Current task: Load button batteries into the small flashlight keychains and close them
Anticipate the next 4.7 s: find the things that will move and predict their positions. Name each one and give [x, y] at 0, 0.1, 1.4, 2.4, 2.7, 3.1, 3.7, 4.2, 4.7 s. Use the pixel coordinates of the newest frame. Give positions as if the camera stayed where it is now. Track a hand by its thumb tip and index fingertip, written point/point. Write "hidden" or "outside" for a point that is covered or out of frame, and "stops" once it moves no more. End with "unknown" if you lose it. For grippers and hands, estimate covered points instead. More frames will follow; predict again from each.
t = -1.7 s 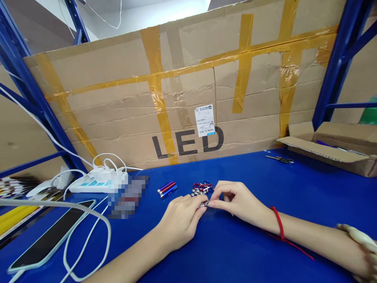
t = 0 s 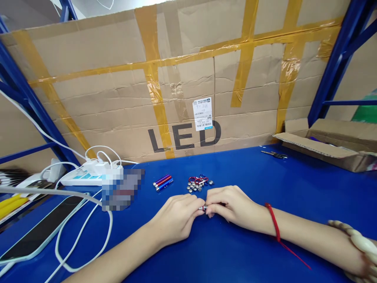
red mini flashlight: [200, 208] [200, 205] [183, 185] [183, 193] [184, 196] [185, 200] [190, 201] [191, 204] [193, 197]
red carabiner clip: hidden hidden hidden [198, 183] [198, 187] [197, 187] hidden hidden [212, 187]
silver flashlight end cap: [204, 208] [203, 205] [187, 181] [186, 183] [187, 184] [189, 189] [195, 192] [196, 194] [198, 189]
left hand: [201, 209]/[202, 216] [200, 206]/[202, 213] [187, 184]/[188, 184] [192, 187]/[189, 195] [194, 189]/[189, 196] [194, 193]/[189, 200] [195, 199]/[191, 205] [194, 200]/[193, 207] [198, 196]/[196, 203]
right hand: [203, 206]/[209, 220] [200, 203]/[211, 220] [209, 188]/[203, 175] [206, 191]/[202, 190] [205, 199]/[200, 197] [205, 199]/[195, 189] [202, 205]/[199, 200] [205, 198]/[202, 201] [209, 186]/[202, 185]

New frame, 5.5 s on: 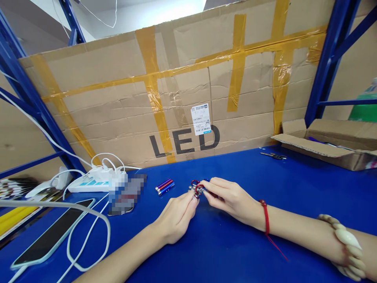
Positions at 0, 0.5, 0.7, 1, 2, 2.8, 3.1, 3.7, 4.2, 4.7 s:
red mini flashlight: [193, 197] [192, 203] [192, 203] [191, 201] [224, 167] [220, 166] stops
blue mini flashlight: [167, 189] [167, 189] [167, 189] [167, 189] [167, 189] [167, 189] hidden hidden hidden [179, 186]
red carabiner clip: [209, 193] [209, 197] [212, 200] [211, 198] hidden hidden hidden [232, 174] stops
left hand: [197, 199]/[196, 212] [199, 200]/[201, 202] [200, 199]/[201, 201] [199, 197]/[196, 202] [195, 199]/[198, 197] [187, 192]/[190, 193] [177, 188]/[177, 182] [178, 189]/[176, 184] [178, 190]/[174, 184] [180, 190]/[180, 182]
right hand: [206, 194]/[198, 191] [207, 200]/[191, 184] [206, 201]/[190, 189] [206, 198]/[194, 194] [225, 168]/[221, 167] [224, 171]/[222, 172] [215, 184]/[212, 184] [213, 191]/[205, 189] [210, 192]/[205, 193] [209, 193]/[206, 195]

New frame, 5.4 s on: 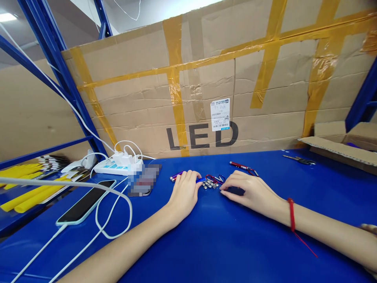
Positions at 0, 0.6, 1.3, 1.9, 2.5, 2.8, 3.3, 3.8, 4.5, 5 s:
blue mini flashlight: [200, 180] [204, 181] [205, 184] [206, 184] [206, 184] [207, 183] [207, 183] [205, 182] stops
left hand: [201, 181]/[201, 181] [207, 181]/[204, 184] [211, 184]/[204, 187] [211, 184]/[204, 187] [211, 185]/[205, 187] [211, 185]/[206, 188] [212, 185]/[205, 188] [210, 184]/[208, 184] [209, 183]/[207, 182] [210, 182]/[204, 185]

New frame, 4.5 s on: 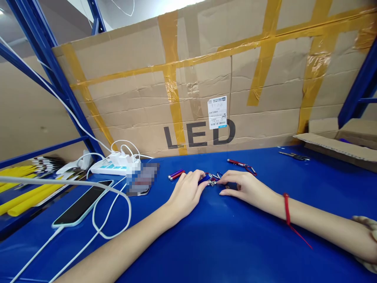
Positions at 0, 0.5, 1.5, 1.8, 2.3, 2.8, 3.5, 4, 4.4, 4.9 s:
blue mini flashlight: [203, 179] [200, 180] [206, 180] [209, 182] [210, 184] [210, 185] [201, 177] [202, 178] [202, 180] [205, 182]
silver button battery: hidden hidden [220, 185] [218, 177] [215, 181] hidden hidden hidden hidden hidden
silver button battery: hidden hidden hidden hidden hidden hidden hidden hidden [217, 188] [218, 179]
left hand: [207, 181]/[205, 180] [208, 180]/[202, 183] [209, 183]/[209, 181] [211, 186]/[212, 184] [212, 188]/[212, 185] [212, 188]/[212, 187] [202, 178]/[203, 175] [203, 180]/[207, 178] [205, 181]/[208, 179] [211, 187]/[210, 182]
right hand: [219, 192]/[217, 187] [222, 190]/[222, 189] [224, 185]/[223, 188] [223, 180]/[220, 178] [224, 186]/[217, 183] [221, 190]/[215, 186] [219, 189]/[212, 181] [220, 187]/[216, 186] [219, 189]/[218, 189] [223, 180]/[218, 178]

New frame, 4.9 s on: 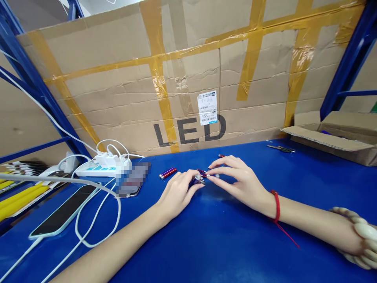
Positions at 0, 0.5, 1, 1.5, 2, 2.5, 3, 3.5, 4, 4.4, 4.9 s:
blue mini flashlight: [195, 180] [199, 185] [185, 172] [186, 173] [195, 181] [200, 188] [200, 186] [195, 179] [198, 181] [199, 182] [200, 183]
left hand: [201, 184]/[200, 179] [204, 189]/[207, 184] [191, 173]/[190, 174] [192, 174]/[191, 175] [200, 182]/[198, 186] [206, 191]/[201, 191] [204, 187]/[200, 193] [196, 178]/[195, 184] [201, 183]/[198, 187] [204, 184]/[199, 188] [204, 186]/[201, 187]
right hand: [212, 177]/[207, 175] [211, 186]/[204, 187] [208, 190]/[200, 175] [207, 191]/[202, 181] [209, 185]/[207, 184] [208, 182]/[208, 182] [211, 189]/[204, 186] [208, 186]/[197, 177] [208, 187]/[204, 187] [211, 186]/[207, 187] [210, 183]/[206, 183]

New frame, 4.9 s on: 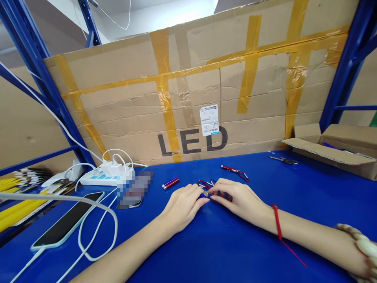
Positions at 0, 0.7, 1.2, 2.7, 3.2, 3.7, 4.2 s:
blue mini flashlight: [203, 195] [206, 200] [208, 208] [207, 203] [198, 195] [195, 199] [195, 199]
silver flashlight end cap: [209, 194] [209, 198] [214, 210] [212, 204] [203, 192] [200, 192] [200, 191]
left hand: [208, 198]/[204, 199] [210, 204]/[209, 200] [211, 210]/[208, 215] [211, 205]/[210, 205] [201, 196]/[199, 197] [201, 195]/[199, 201] [202, 195]/[198, 201]
right hand: [214, 195]/[209, 195] [212, 196]/[208, 196] [211, 209]/[215, 204] [210, 203]/[218, 226] [210, 219]/[214, 221] [217, 195]/[211, 184] [217, 194]/[214, 192]

